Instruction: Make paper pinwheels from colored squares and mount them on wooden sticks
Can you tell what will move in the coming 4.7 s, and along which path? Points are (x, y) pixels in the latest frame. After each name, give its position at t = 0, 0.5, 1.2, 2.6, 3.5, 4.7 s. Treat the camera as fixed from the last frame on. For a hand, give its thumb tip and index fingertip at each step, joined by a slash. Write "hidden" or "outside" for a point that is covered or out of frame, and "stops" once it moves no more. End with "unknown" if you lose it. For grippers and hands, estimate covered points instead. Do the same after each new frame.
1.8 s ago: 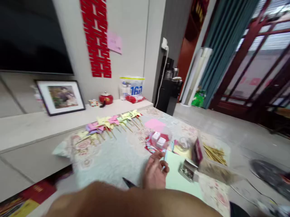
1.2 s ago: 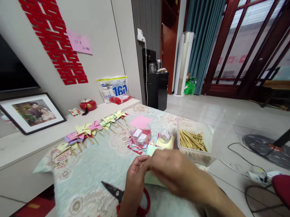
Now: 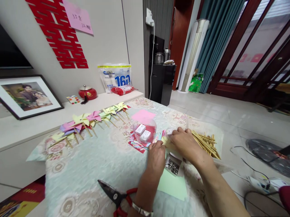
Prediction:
yellow paper square: (168, 144) (169, 144) (172, 140) (159, 133) (153, 147) (145, 159)
small round clear container: (170, 132) (172, 129) (178, 123) (178, 124) (170, 136) (169, 139)
left hand: (160, 150)/(167, 149) (160, 151)/(166, 148) (163, 147)/(169, 143) (152, 143)/(156, 135) (138, 167)/(137, 157) (142, 166)/(143, 166)
right hand: (174, 140)/(173, 144) (176, 139)/(175, 144) (185, 134)/(182, 139) (185, 134)/(182, 140) (178, 143)/(177, 150) (140, 165)/(138, 148)

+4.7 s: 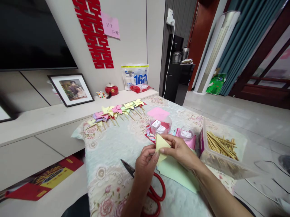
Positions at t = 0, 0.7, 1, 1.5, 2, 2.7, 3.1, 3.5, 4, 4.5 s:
yellow paper square: (161, 148) (162, 153) (159, 152) (161, 154) (162, 158) (161, 157) (157, 153) (156, 153) (156, 153) (158, 157)
left hand: (160, 152)/(160, 153) (161, 153)/(158, 157) (158, 152)/(156, 156) (159, 152)/(156, 156) (160, 153)/(158, 155) (160, 153)/(158, 159) (155, 150)/(154, 155) (155, 150)/(154, 155) (156, 151)/(153, 154) (157, 154)/(156, 152)
right hand: (159, 150)/(156, 138) (158, 151)/(155, 141) (158, 155)/(153, 137) (161, 144)/(163, 143) (160, 147)/(165, 148) (159, 146)/(160, 142) (157, 153)/(154, 140) (157, 155)/(155, 149) (159, 152)/(157, 150) (161, 151)/(158, 151)

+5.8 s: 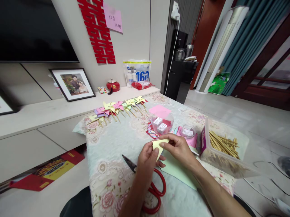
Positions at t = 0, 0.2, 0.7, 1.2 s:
right hand: (161, 143)/(158, 140) (160, 143)/(157, 140) (161, 143)/(159, 139) (155, 163)/(154, 165)

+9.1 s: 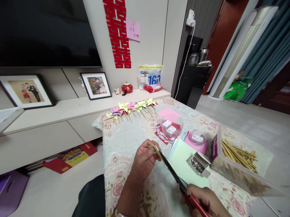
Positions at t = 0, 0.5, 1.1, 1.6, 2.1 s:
yellow paper square: (155, 149) (155, 150) (165, 147) (169, 153) (171, 166)
red-handled scissors: hidden hidden (204, 157) (188, 146) (189, 148)
left hand: (155, 148)/(155, 151) (155, 148)/(155, 151) (162, 146)/(160, 146) (171, 156)/(170, 155) (173, 156)/(176, 151)

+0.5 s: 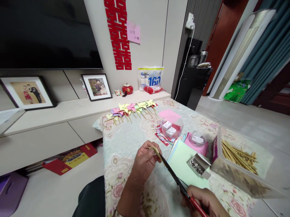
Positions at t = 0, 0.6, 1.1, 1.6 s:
yellow paper square: (155, 151) (165, 148) (169, 154) (171, 168)
red-handled scissors: hidden (204, 158) (188, 148) (189, 149)
left hand: (156, 149)/(155, 152) (162, 147)/(161, 147) (171, 157)/(170, 156) (173, 157)/(176, 152)

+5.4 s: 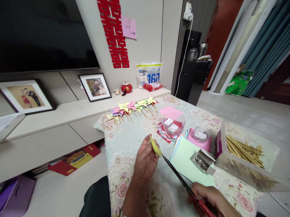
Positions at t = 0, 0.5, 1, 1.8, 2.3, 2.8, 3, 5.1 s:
yellow paper square: (155, 147) (155, 149) (158, 149) (161, 149) (164, 151) (163, 151) (163, 150) (157, 145)
left hand: (154, 146)/(150, 137) (155, 147)/(151, 139) (157, 147)/(153, 140) (160, 148)/(156, 140) (163, 149)/(160, 142) (162, 149)/(160, 143) (162, 149)/(159, 142) (156, 144)/(151, 139)

